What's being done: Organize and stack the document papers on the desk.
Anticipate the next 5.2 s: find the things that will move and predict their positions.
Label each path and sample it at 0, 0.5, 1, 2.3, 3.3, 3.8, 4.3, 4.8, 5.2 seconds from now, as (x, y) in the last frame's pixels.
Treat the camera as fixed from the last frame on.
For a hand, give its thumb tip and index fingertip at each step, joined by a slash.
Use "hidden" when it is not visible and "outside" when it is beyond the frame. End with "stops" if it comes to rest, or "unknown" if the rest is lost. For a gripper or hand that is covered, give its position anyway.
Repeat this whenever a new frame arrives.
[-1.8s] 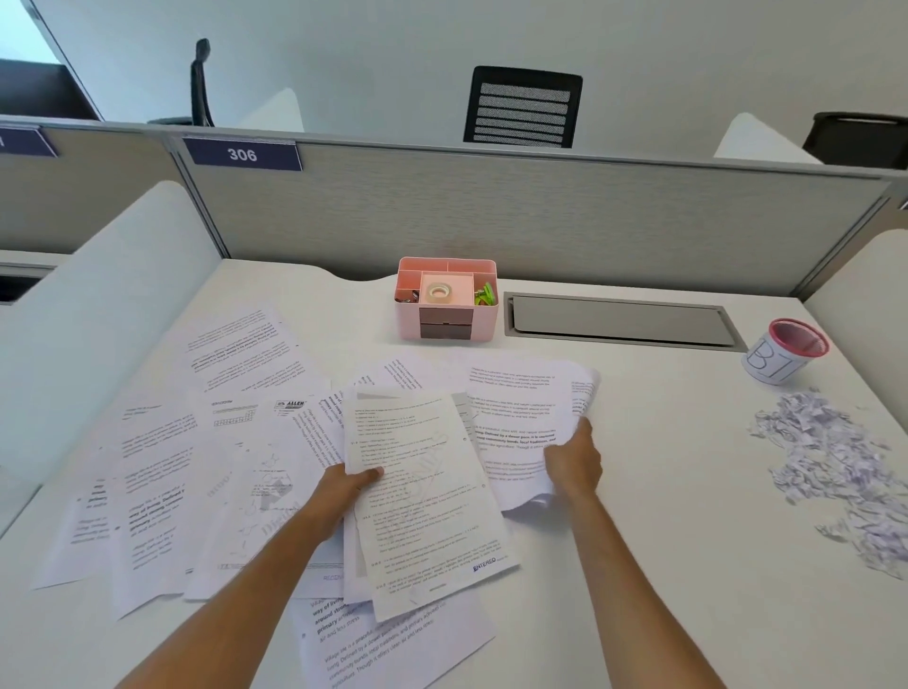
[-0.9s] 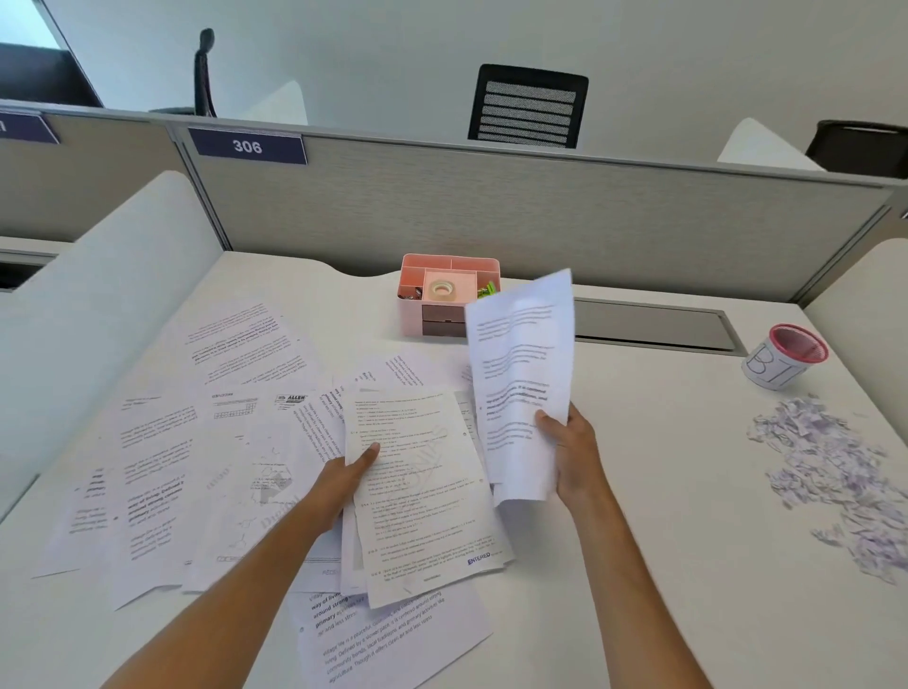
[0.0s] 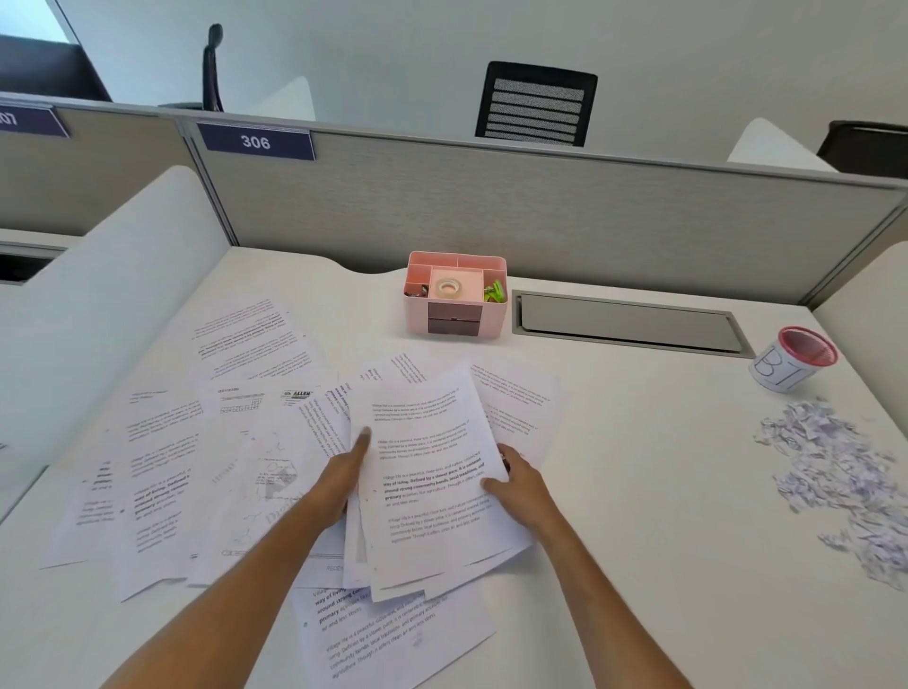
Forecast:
stack of printed papers: (430, 483) (447, 425) (482, 382) (484, 408) (508, 463) (481, 459) (510, 454) (538, 464) (499, 475)
printed text sheet: (335, 412) (335, 412) (335, 412) (335, 412) (395, 410) (396, 455) (414, 476) (439, 478) (445, 428)
ALLEN logo sheets: (272, 476) (272, 476) (272, 476) (272, 476) (308, 493) (289, 474) (299, 480) stops
left hand: (375, 439)/(385, 451) (404, 425)/(407, 416) (433, 392)/(437, 369) (452, 417)/(447, 385) (367, 436)/(320, 401) (397, 442)/(362, 418) (410, 441)/(388, 426) (422, 446)/(412, 431) (416, 441)/(419, 418)
right hand: (482, 482)/(484, 451) (512, 431)/(529, 406) (531, 411)/(533, 393) (512, 435)/(515, 420) (541, 467)/(545, 459) (511, 467)/(513, 455) (534, 465)/(539, 453) (565, 464)/(569, 455) (529, 478)/(530, 465)

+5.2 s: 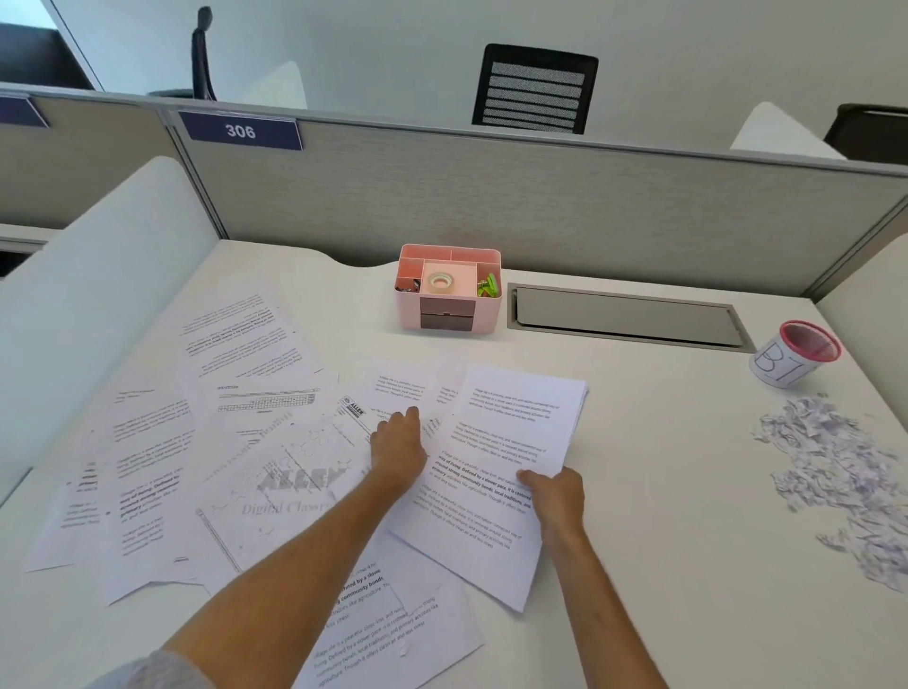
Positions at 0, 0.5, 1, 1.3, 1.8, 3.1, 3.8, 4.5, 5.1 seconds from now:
stack of printed papers: (491, 476) (497, 471) (509, 470) (508, 464) (510, 442) (515, 397) (515, 374) (506, 400) (508, 409)
printed text sheet: (430, 433) (425, 437) (409, 497) (403, 503) (402, 509) (433, 351) hidden hidden hidden
left hand: (406, 441)/(410, 417) (420, 444)/(418, 444) (404, 441)/(397, 422) (407, 451)/(401, 403) (424, 439)/(419, 447) (430, 382)/(445, 386) (456, 393)/(460, 356) (453, 392)/(459, 358) (466, 388)/(466, 353)
right hand: (521, 478)/(523, 466) (527, 478)/(533, 464) (538, 473)/(540, 455) (537, 467)/(540, 449) (538, 454)/(540, 435) (559, 418)/(552, 387) (552, 402)/(587, 361) (551, 405)/(561, 381) (553, 406)/(563, 375)

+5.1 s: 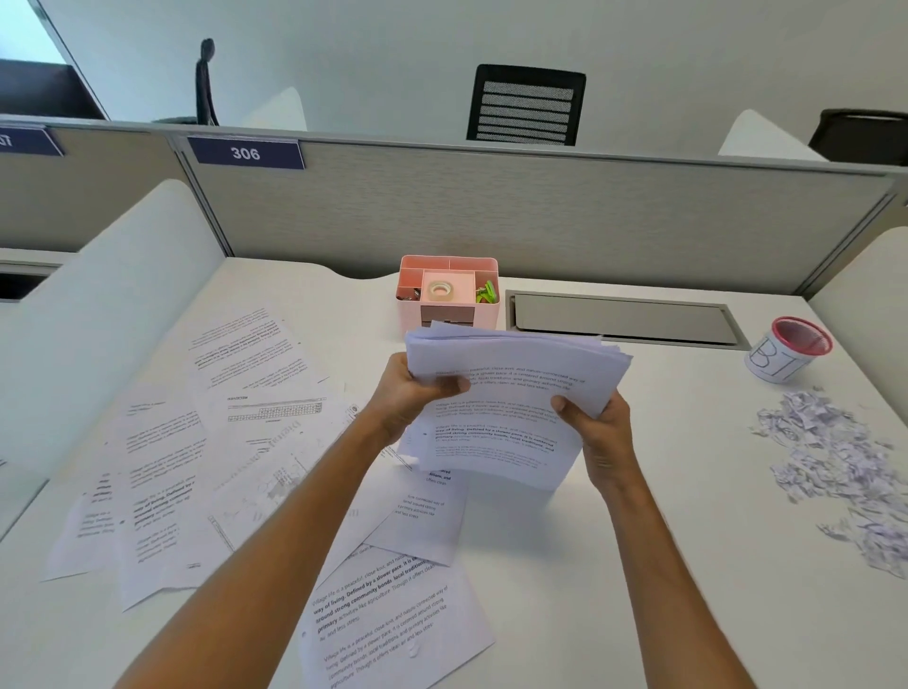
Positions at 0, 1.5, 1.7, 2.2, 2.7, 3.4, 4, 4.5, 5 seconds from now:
stack of printed papers: (508, 405) (502, 397) (503, 395) (503, 402) (496, 403) (478, 418) (467, 477) (474, 504) (458, 492)
ALLEN logo sheets: (281, 483) (281, 483) (281, 483) (281, 483) (281, 483) (281, 483) (281, 483) (307, 510) (296, 509)
left hand: (467, 386)/(466, 353) (466, 410)/(456, 393) (460, 397)/(451, 379) (444, 305)/(441, 297) (455, 396)/(447, 385) (436, 430)/(429, 420) (348, 482)/(344, 480) (274, 515)/(221, 493) (283, 514)/(219, 497)
right hand: (551, 401)/(560, 372) (530, 426)/(537, 407) (539, 424)/(544, 407) (534, 428)/(542, 404) (524, 432)/(527, 410) (507, 446)/(507, 446) (497, 498)/(497, 487) (510, 521)/(510, 515) (486, 510)/(485, 493)

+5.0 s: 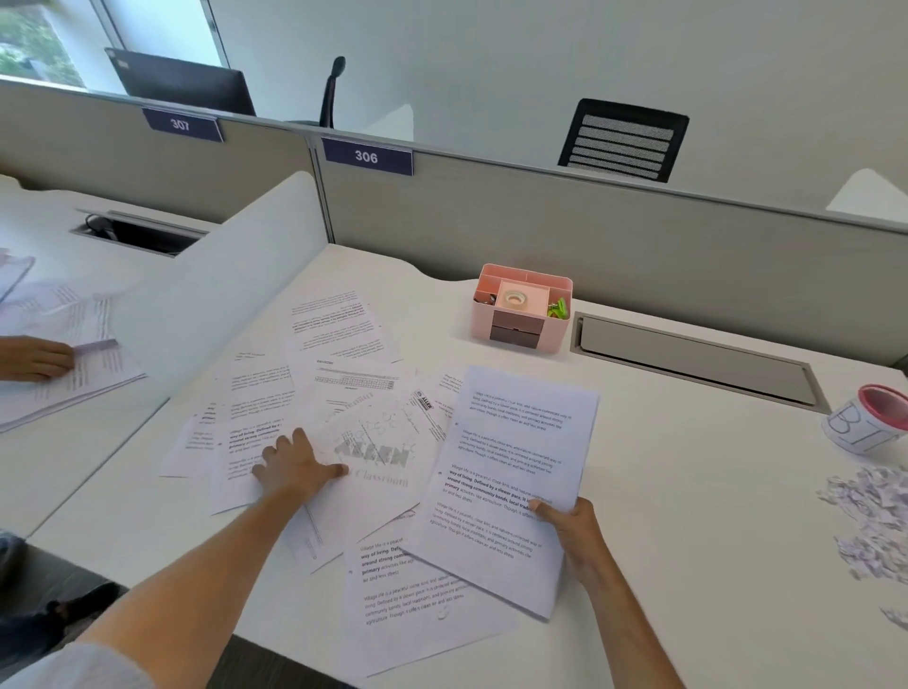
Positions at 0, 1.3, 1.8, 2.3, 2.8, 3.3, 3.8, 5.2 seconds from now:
stack of printed papers: (504, 483) (463, 438) (491, 459) (501, 460) (501, 440) (525, 431) (455, 434) (428, 374)
ALLEN logo sheets: (366, 459) (356, 449) (365, 449) (368, 446) (375, 445) (371, 407) (385, 375) hidden
left hand: (346, 468)/(296, 441) (331, 440)/(303, 403) (311, 435)/(300, 438) (309, 442)/(308, 440) (337, 435)/(339, 428) (328, 405)/(331, 404) (367, 415)/(382, 421) (376, 395)/(388, 357)
right hand: (528, 505)/(529, 490) (486, 455)/(490, 444) (517, 472)/(524, 451) (518, 480)/(525, 462) (517, 467)/(526, 449) (541, 462)/(548, 440) (479, 460)/(484, 446) (463, 397)/(468, 378)

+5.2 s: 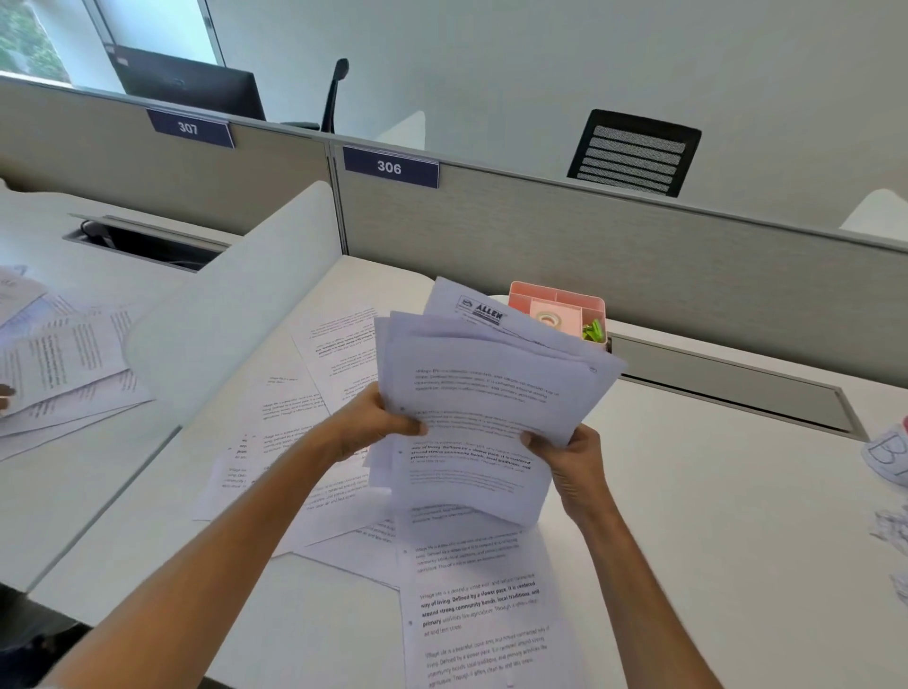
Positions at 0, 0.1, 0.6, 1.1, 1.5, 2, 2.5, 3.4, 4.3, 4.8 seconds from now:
stack of printed papers: (482, 412) (483, 405) (475, 428) (482, 425) (489, 424) (499, 434) (495, 513) (485, 540) (480, 493) (435, 495)
printed text sheet: (295, 440) (295, 440) (295, 440) (295, 440) (295, 440) (295, 440) (295, 440) (295, 440) (302, 466) (305, 477)
left hand: (426, 436)/(437, 393) (425, 426)/(434, 385) (427, 433)/(434, 390) (440, 409)/(438, 383) (454, 415)/(448, 394) (462, 441)/(458, 425) (430, 486)/(424, 479) (421, 507)/(422, 477) (298, 462)/(245, 447) (328, 483)/(284, 459)
right hand: (521, 437)/(526, 417) (521, 433)/(527, 413) (522, 435)/(537, 406) (527, 432)/(543, 395) (525, 440)/(531, 421) (531, 449)/(526, 445) (532, 507)/(530, 495) (524, 525)/(517, 516) (510, 492)/(511, 476) (469, 491)/(466, 475)

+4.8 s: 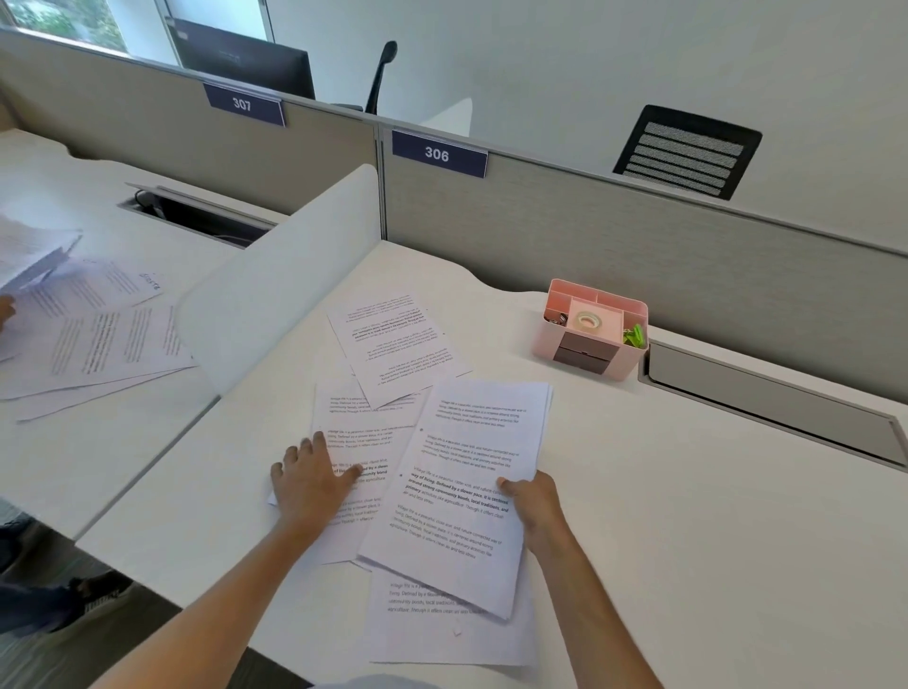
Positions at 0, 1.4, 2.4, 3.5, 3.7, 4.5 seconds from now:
stack of printed papers: (463, 487) (570, 498) (663, 488) (565, 521) (549, 523) (554, 500)
printed text sheet: (362, 462) (422, 490) (455, 504) (441, 502) (440, 502) (454, 497)
printed text sheet: (447, 625) (447, 625) (447, 625) (526, 630) (514, 631) (518, 627)
left hand: (358, 465)/(316, 437) (406, 491)/(353, 453) (437, 496)/(412, 439) (456, 474)/(460, 470) (466, 477)/(467, 472) (461, 455)/(474, 469)
right hand: (497, 487)/(495, 471) (603, 504)/(609, 486) (687, 526)/(690, 492) (598, 528)/(603, 504) (584, 528)/(587, 506) (588, 510)/(589, 486)

